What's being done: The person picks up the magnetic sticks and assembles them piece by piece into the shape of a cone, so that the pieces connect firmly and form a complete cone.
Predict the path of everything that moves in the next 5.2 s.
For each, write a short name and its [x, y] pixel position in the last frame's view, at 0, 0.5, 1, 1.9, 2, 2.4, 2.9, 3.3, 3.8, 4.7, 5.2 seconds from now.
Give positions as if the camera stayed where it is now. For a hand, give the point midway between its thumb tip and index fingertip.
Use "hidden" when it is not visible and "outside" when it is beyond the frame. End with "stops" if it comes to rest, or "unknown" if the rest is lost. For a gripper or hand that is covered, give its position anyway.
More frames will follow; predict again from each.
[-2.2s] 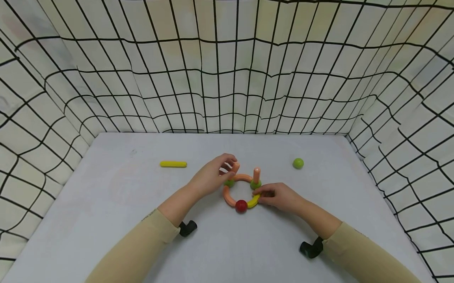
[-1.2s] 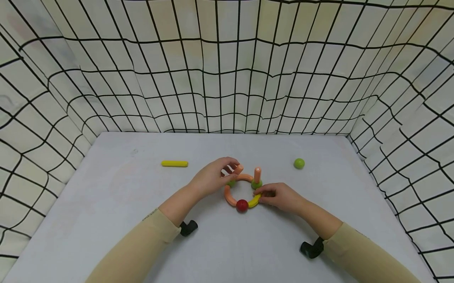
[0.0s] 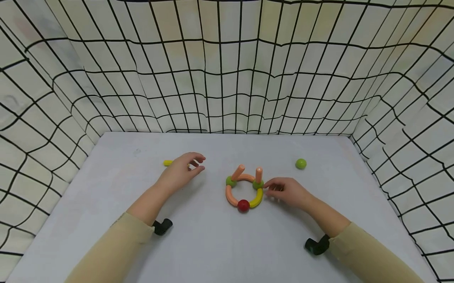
straight yellow magnetic stick: [170, 163] [170, 163] [179, 163] [181, 163] [182, 164] [187, 169] [208, 182] [228, 185] [245, 190] stops
left hand: [196, 164] [177, 161] [171, 158] [172, 163] [173, 164] [179, 169] [201, 181] [220, 185] [237, 191] [235, 200] [225, 200]
right hand: [256, 191] [257, 185] [253, 184] stops

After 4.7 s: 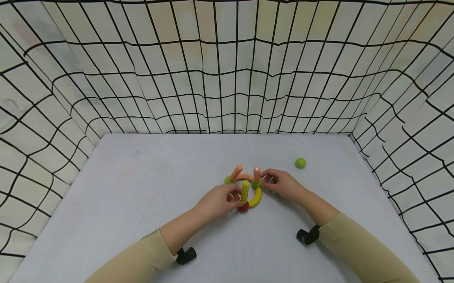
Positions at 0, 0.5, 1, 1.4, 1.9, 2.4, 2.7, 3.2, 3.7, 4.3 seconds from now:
straight yellow magnetic stick: [245, 192] [243, 191] [243, 191] [240, 189] [237, 187] stops
left hand: [235, 200] [224, 200] [222, 198] [221, 195] [220, 190] [219, 187] [219, 186] [219, 186] [223, 179] [227, 180]
right hand: [251, 182] [252, 182] [251, 181] [251, 183] [252, 185] [252, 188] [253, 189] [253, 189] [259, 186] [283, 167]

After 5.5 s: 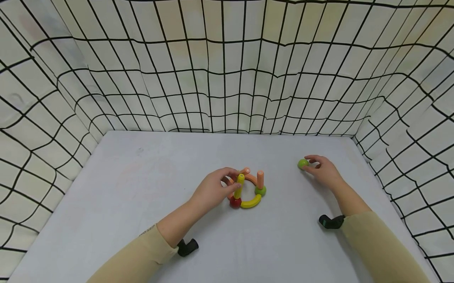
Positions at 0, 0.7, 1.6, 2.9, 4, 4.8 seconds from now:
green magnetic ball: [303, 164] [301, 164] [277, 158] [252, 166] [250, 168] [250, 170]
right hand: [294, 163] [292, 163] [267, 159] [242, 166] stops

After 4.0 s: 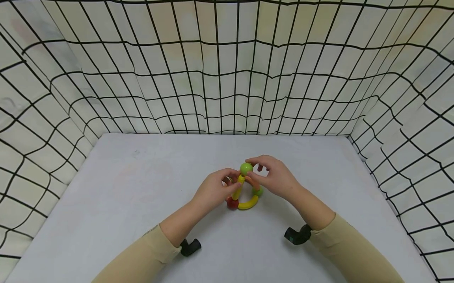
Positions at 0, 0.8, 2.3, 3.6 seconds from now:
left hand: [233, 181] [233, 182] [237, 172] [235, 171]
right hand: [238, 168] [238, 170] [245, 178] [241, 179]

